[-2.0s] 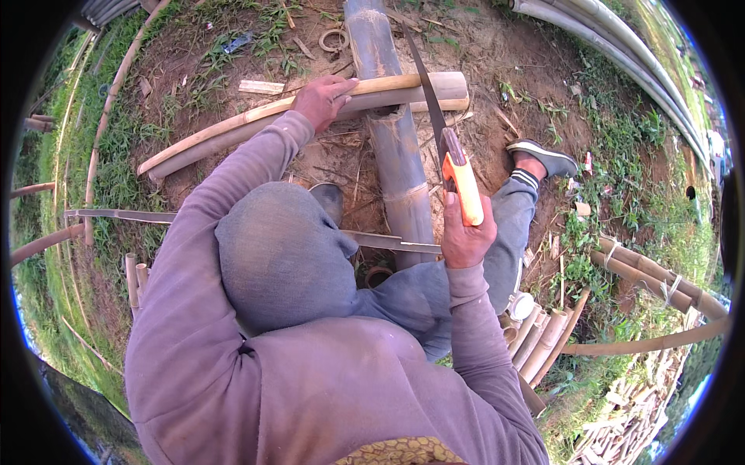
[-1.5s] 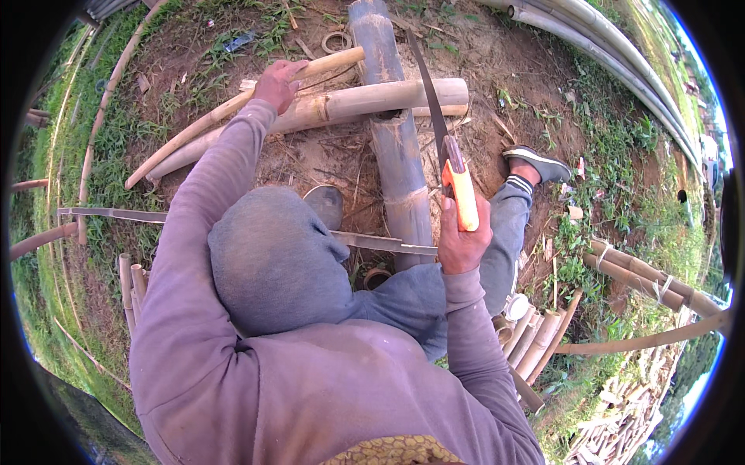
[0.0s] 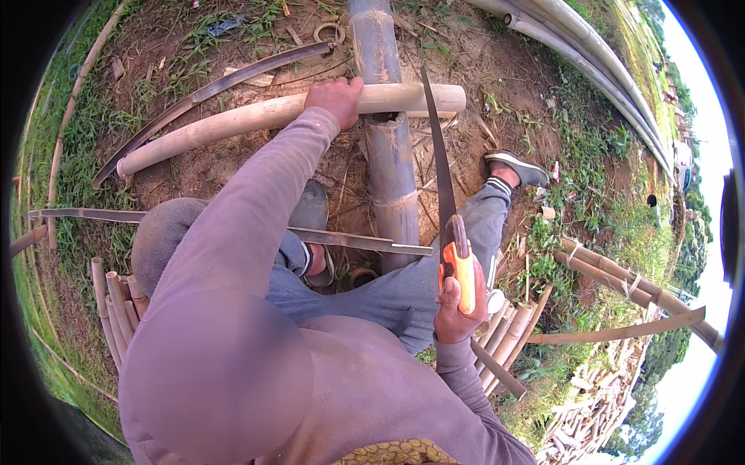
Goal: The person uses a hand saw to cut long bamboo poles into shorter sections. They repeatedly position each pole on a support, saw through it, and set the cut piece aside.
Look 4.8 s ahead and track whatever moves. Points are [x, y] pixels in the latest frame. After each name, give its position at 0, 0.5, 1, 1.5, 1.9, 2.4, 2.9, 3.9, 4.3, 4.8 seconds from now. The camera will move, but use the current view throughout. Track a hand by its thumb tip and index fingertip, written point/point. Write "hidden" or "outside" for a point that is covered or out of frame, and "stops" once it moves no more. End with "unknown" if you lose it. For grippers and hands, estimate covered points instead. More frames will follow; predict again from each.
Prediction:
hand saw with orange handle: [447, 203] [448, 202] [444, 174] [445, 162] [441, 110] [443, 102] [442, 109] [445, 107] [447, 175] [448, 185]
right hand: [449, 270]/[468, 247] [453, 269]/[468, 245] [453, 249]/[468, 227] [451, 226]/[469, 206] [443, 152]/[458, 137] [446, 145]/[461, 129] [446, 150]/[460, 134] [454, 147]/[467, 132] [456, 234]/[473, 213] [456, 258]/[474, 235]

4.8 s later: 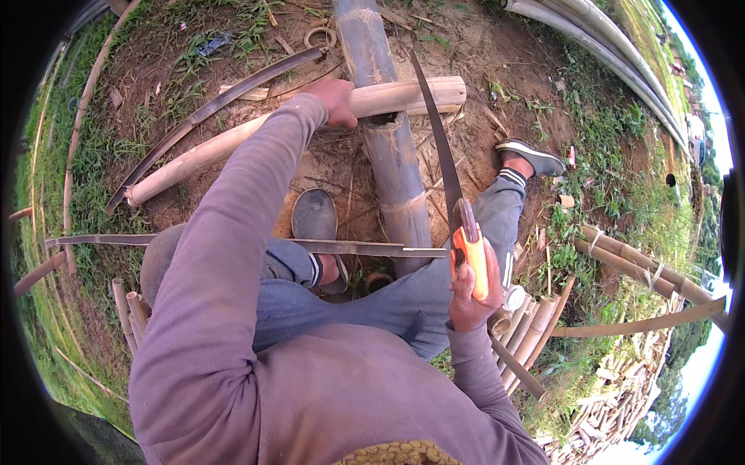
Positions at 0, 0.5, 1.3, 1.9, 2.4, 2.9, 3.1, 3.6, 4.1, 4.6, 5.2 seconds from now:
hand saw with orange handle: [453, 186] [453, 189] [435, 98] [428, 90] [436, 95] [437, 104] [443, 148] [440, 134] [438, 123] [434, 108] [444, 145]
right hand: [466, 263]/[484, 237] [466, 258]/[484, 233] [445, 140]/[461, 121] [438, 128]/[459, 107] [449, 136]/[465, 116] [449, 150]/[465, 129] [458, 215]/[475, 189] [453, 190]/[470, 167] [447, 180]/[468, 158] [447, 153]/[461, 134] [457, 207]/[473, 184]

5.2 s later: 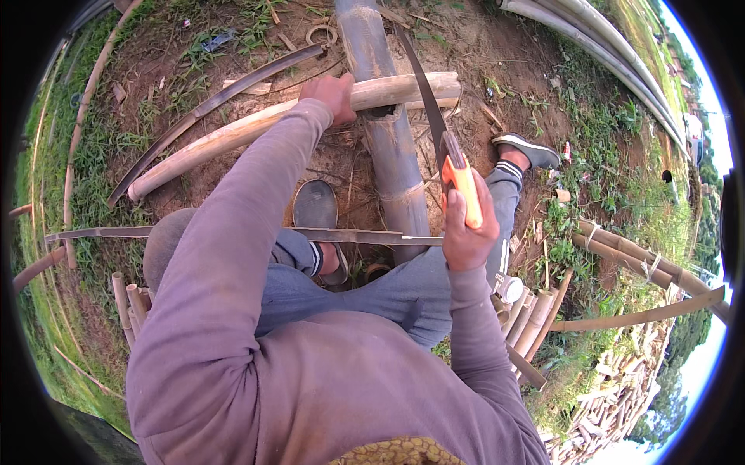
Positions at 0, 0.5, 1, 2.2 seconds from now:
hand saw with orange handle: [441, 135] [436, 121] [436, 107] [450, 181]
left hand: [346, 109]/[340, 88] [349, 110]/[344, 87] [349, 113]/[346, 90] [351, 121]/[349, 103]
right hand: [454, 192]/[469, 172] [447, 176]/[465, 156] [444, 152]/[462, 133] [460, 232]/[477, 209]

